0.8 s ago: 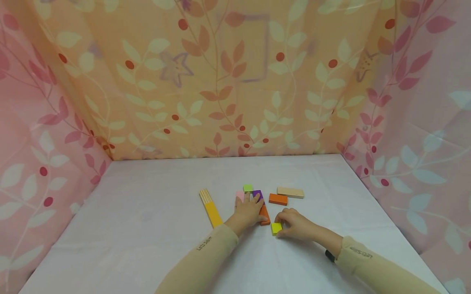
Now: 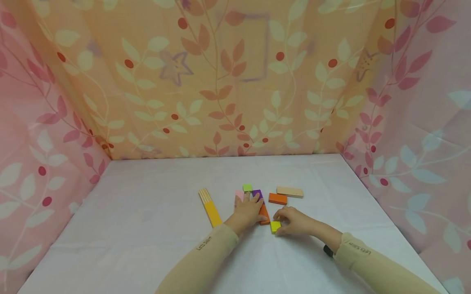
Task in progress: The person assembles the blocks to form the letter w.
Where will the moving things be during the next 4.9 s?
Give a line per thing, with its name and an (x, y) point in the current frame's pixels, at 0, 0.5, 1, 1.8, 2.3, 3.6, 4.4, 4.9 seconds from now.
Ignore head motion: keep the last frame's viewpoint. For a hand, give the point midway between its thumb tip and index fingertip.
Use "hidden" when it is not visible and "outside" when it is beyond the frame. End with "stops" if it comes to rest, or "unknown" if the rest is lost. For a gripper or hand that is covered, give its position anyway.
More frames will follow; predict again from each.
long plain wooden block: (290, 192) (290, 192) (290, 192) (296, 206) (290, 196) (286, 211) stops
orange rectangular block: (277, 198) (277, 198) (277, 198) (277, 198) (277, 198) (277, 198) (280, 183) (290, 189)
right hand: (275, 228) (291, 196) (297, 195) (301, 195) (294, 190) (283, 200) (284, 182) (288, 186)

